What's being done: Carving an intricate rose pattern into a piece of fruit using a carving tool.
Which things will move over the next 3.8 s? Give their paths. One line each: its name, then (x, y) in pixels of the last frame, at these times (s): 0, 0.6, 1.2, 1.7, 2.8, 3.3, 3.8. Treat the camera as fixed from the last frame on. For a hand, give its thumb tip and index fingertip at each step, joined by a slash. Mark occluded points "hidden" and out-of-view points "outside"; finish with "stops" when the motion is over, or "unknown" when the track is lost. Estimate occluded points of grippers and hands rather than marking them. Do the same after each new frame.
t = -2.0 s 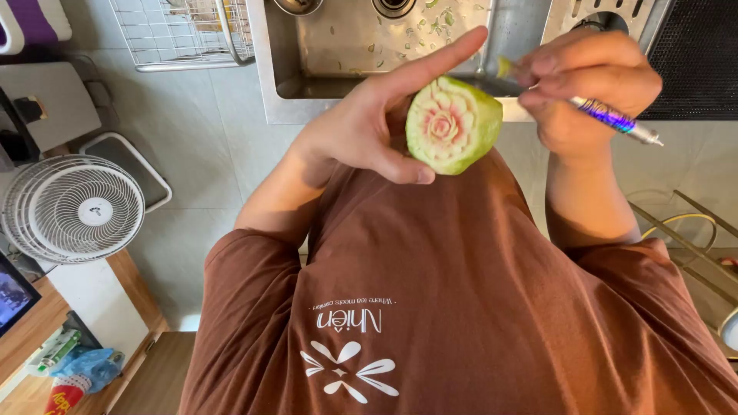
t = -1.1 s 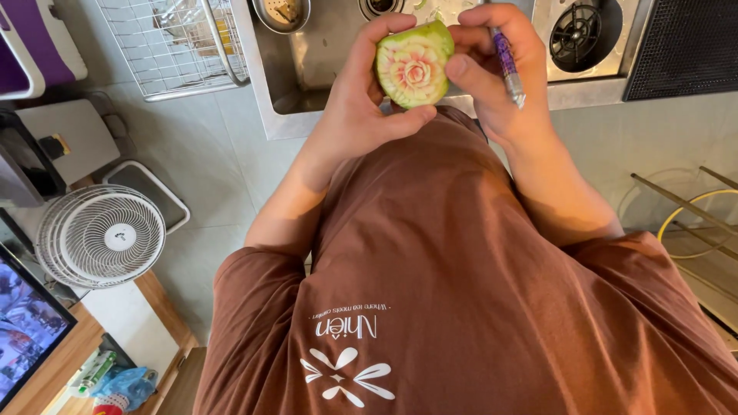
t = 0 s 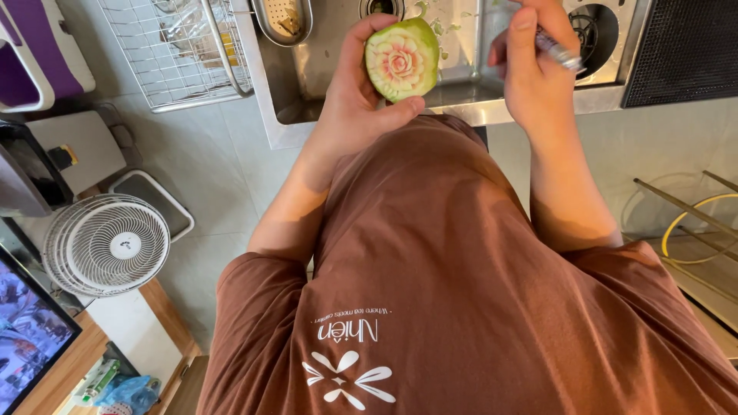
green guava with carved rose: (401, 60) (380, 37) (390, 43) (394, 39) (429, 65) (442, 74) (448, 99)
metal carving knife with iridescent handle: (551, 46) (565, 56) (543, 95) (568, 55) (551, 89) (547, 135) (548, 148)
left hand: (419, 105)/(392, 24) (396, 80)/(364, 7) (415, 80)/(380, 9) (404, 77)/(382, 6) (430, 116)/(416, 21) (443, 130)/(435, 26) (445, 149)/(452, 47)
right hand: (523, 15)/(502, 1) (550, 30)/(522, 42) (498, 75)/(506, 64) (536, 55)/(547, 31) (503, 94)/(516, 64) (487, 122)/(518, 101) (485, 137)/(518, 126)

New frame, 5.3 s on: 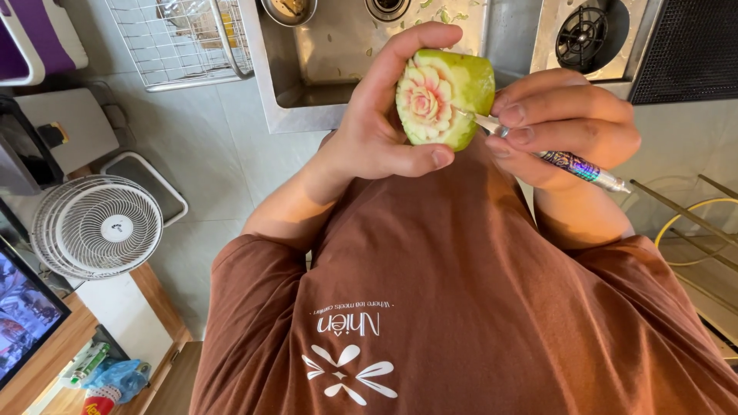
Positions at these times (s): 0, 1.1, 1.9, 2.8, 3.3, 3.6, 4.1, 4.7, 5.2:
green guava with carved rose: (445, 99) (442, 111) (416, 46) (420, 50) (418, 50) (425, 56) (435, 68) (429, 64) (457, 85)
metal carving knife with iridescent handle: (551, 154) (580, 125) (619, 81) (564, 93) (584, 72) (589, 73) (574, 96) (569, 101) (571, 128)
left hand: (448, 157)/(444, 41) (448, 167)/(425, 9) (436, 97)/(403, 8) (431, 106)/(407, 11) (430, 105)/(404, 12) (440, 111)/(414, 25) (448, 120)/(430, 35) (444, 118)/(427, 31) (465, 130)/(466, 45)
right hand: (482, 138)/(518, 135) (516, 102)/(542, 98) (567, 41)/(587, 31) (495, 67)/(528, 56) (522, 61)/(538, 45) (509, 67)/(540, 55) (487, 59)/(508, 52) (482, 55)/(504, 50) (509, 85)/(525, 80)

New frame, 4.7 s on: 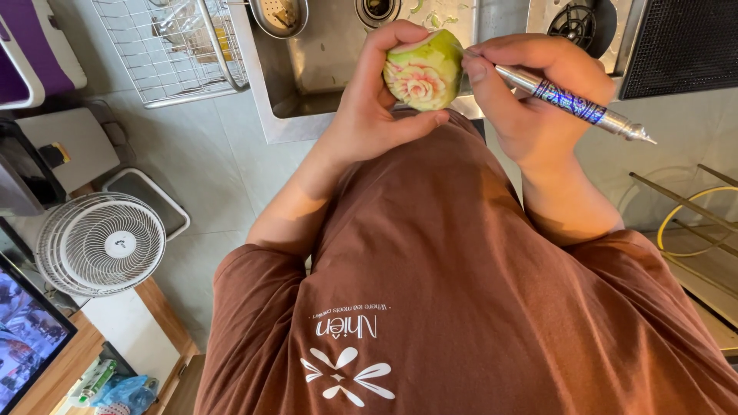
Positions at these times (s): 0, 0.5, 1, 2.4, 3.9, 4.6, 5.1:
green guava with carved rose: (423, 70) (451, 89) (581, 152) (409, 176) (375, 83) (382, 76) (389, 77)
metal carving knife with iridescent handle: (559, 98) (563, 124) (686, 200) (504, 182) (468, 91) (486, 74) (485, 77)
left hand: (440, 122)/(419, 40) (462, 132)/(457, 50) (582, 192)/(600, 122) (430, 206)/(400, 152) (413, 113)/(349, 64) (426, 94)/(356, 65) (428, 92)/(360, 68)
right hand: (473, 59)/(494, 54) (501, 86)/(516, 80) (637, 147)/(653, 151) (449, 167)/(455, 162) (386, 70)/(398, 60) (396, 59)/(412, 47) (401, 57)/(417, 48)

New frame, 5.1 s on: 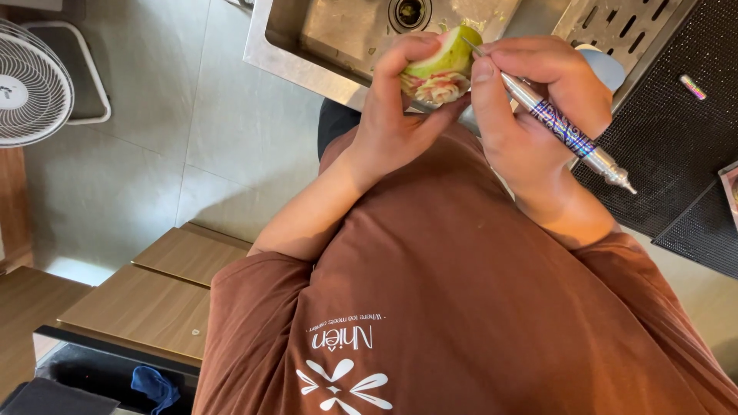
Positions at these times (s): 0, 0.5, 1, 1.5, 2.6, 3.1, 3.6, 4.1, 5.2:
green guava with carved rose: (439, 68) (436, 66) (433, 64) (426, 59) (425, 64) (430, 72) (432, 77) (431, 78) (422, 81)
metal carving knife with iridescent handle: (551, 118) (543, 124) (536, 124) (568, 123) (515, 166) (495, 164) (500, 159) (495, 162) (493, 171)
left hand: (462, 100)/(423, 45) (461, 102)/(419, 42) (462, 102)/(420, 39) (452, 109)/(407, 26) (371, 33)/(446, 55) (385, 39)/(448, 72) (383, 45)/(446, 62) (384, 46)/(448, 65) (369, 47)/(439, 65)
right hand: (480, 58)/(505, 60) (478, 64)/(498, 70) (472, 65)/(494, 72) (495, 65)/(521, 64) (446, 116)/(466, 118) (422, 111)/(440, 110) (430, 109)/(447, 107) (428, 113)/(441, 116) (427, 127)/(438, 125)

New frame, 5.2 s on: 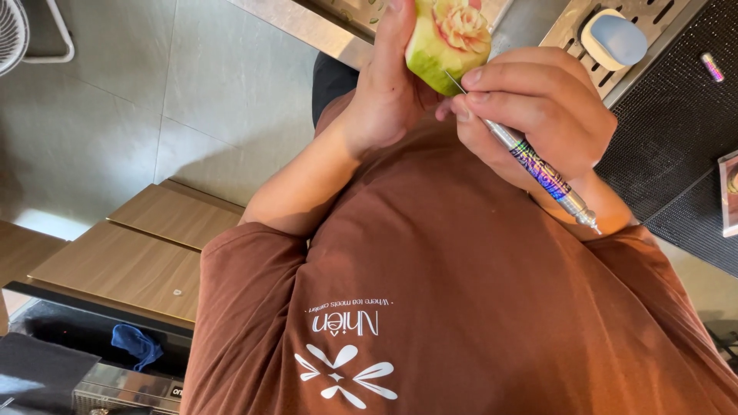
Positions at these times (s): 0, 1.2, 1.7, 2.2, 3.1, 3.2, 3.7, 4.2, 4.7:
green guava with carved rose: (447, 44) (442, 56) (448, 60) (457, 51) (478, 60) (478, 61) (477, 58) (478, 57) (473, 52)
metal carving knife with iridescent handle: (527, 157) (560, 164) (589, 160) (654, 140) (642, 156) (641, 154) (634, 148) (635, 143) (633, 135)
left hand: outside/(469, 27) outside/(486, 28) outside/(491, 48) (402, 2)/(470, 51) (481, 124)/outside (476, 123)/outside (473, 122)/outside (475, 119)/outside (472, 110)/outside
right hand: (454, 100)/(472, 98) (470, 116)/(496, 112) (495, 131)/(512, 115) (539, 113)/(570, 103) (552, 101)/(584, 93) (546, 101)/(578, 91) (542, 87)/(573, 83) (542, 79)/(570, 82) (533, 68)/(570, 66)

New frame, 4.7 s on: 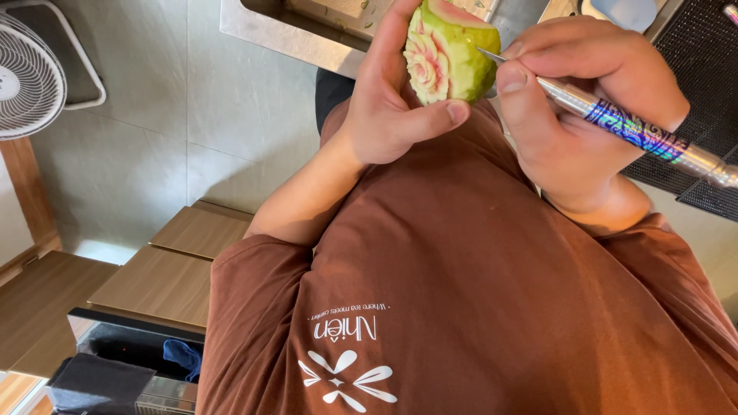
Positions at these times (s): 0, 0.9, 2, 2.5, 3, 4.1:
green guava with carved rose: (451, 53) (446, 45) (438, 44) (438, 41) (430, 31) (451, 33)
metal carving knife with iridescent handle: (617, 121) (595, 128) (566, 117) (554, 129) (535, 139) (615, 124)
left hand: (458, 111)/(434, 2) (465, 84)/(433, 2) (419, 52)/(424, 10) (443, 54)/(429, 15) (431, 38)/(420, 16) (428, 67)/outside
right hand: (504, 65)/(541, 58) (498, 62)/(535, 68) (489, 69)/(518, 56) (484, 70)/(520, 53) (470, 74)/(502, 66) (539, 92)/(572, 67)

